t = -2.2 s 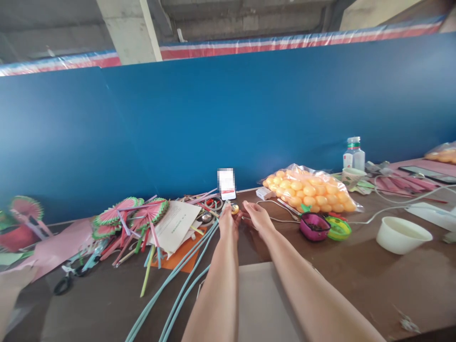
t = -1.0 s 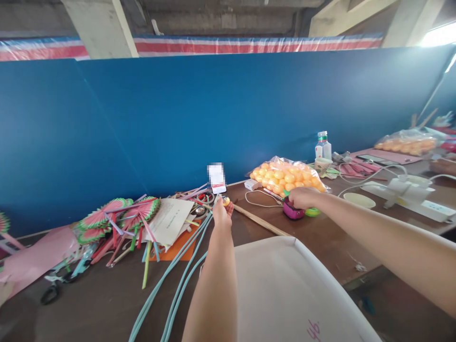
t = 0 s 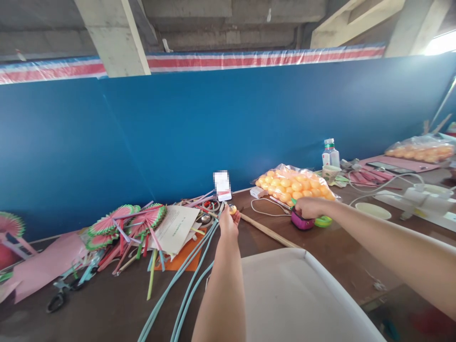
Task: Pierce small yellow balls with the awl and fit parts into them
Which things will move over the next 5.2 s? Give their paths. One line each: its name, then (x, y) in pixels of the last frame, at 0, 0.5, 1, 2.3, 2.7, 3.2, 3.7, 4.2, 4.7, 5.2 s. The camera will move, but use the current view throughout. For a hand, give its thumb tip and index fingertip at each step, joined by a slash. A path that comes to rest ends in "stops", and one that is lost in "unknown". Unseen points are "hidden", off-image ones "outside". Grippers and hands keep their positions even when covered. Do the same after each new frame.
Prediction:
right hand: (308, 218)/(306, 219) (305, 217)/(305, 219) (304, 214)/(304, 216) (239, 201)/(238, 199) (237, 202)/(236, 199) (232, 207)/(233, 207) stops

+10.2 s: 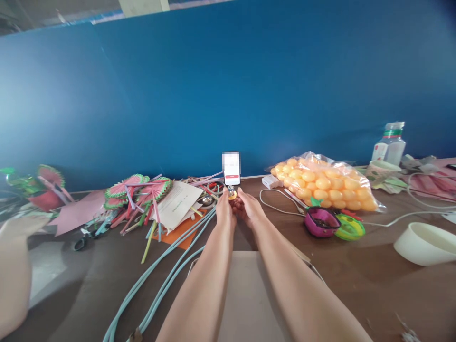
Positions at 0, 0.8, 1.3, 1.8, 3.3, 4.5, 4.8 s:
wooden-handled hammer: hidden (267, 224) (268, 214) stops
left hand: (227, 186)/(233, 193) (218, 191)/(223, 194) stops
right hand: (235, 189)/(239, 197) (249, 209)/(252, 203) (250, 197)/(246, 188) (246, 198)/(240, 192) stops

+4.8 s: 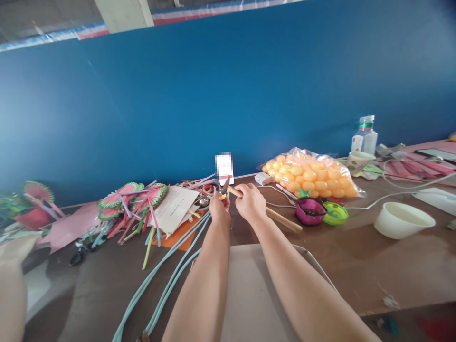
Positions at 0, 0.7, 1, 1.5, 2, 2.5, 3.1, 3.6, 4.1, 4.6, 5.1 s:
small yellow ball: (222, 197) (221, 197) (220, 197) (220, 198) (220, 196) (224, 191) (232, 190) (235, 187) (234, 186) (237, 186) (238, 188)
wooden-handled hammer: (261, 208) (258, 206) (258, 206) (258, 209) (266, 211) (269, 219) hidden hidden hidden hidden hidden
left hand: (215, 192)/(218, 192) (214, 192)/(216, 192) (214, 192)/(216, 192) (214, 192)/(216, 192) (214, 192)/(215, 191) (218, 188)/(223, 188) (229, 186)/(230, 186) (233, 185)/(231, 181) (239, 189)/(231, 182) (239, 192)/(237, 181) (240, 190)/(239, 184)
right hand: (241, 196)/(235, 189) (240, 197)/(233, 189) (240, 197)/(233, 190) (240, 198)/(233, 191) (246, 197)/(243, 191) (248, 205)/(247, 202) (233, 188)/(233, 184) (234, 189)/(236, 181) (242, 183)/(238, 180) (241, 185)/(238, 179) (242, 185)/(240, 176)

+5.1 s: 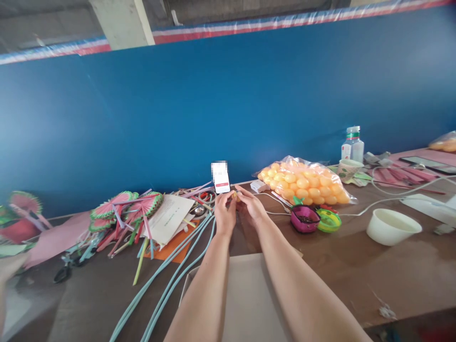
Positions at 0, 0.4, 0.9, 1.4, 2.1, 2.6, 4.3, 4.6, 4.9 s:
right hand: (238, 193)/(236, 184) (237, 193)/(235, 185) (236, 193)/(233, 185) (235, 193)/(233, 185) (234, 196)/(232, 188) (233, 196)/(231, 190) (237, 190)/(234, 195) stops

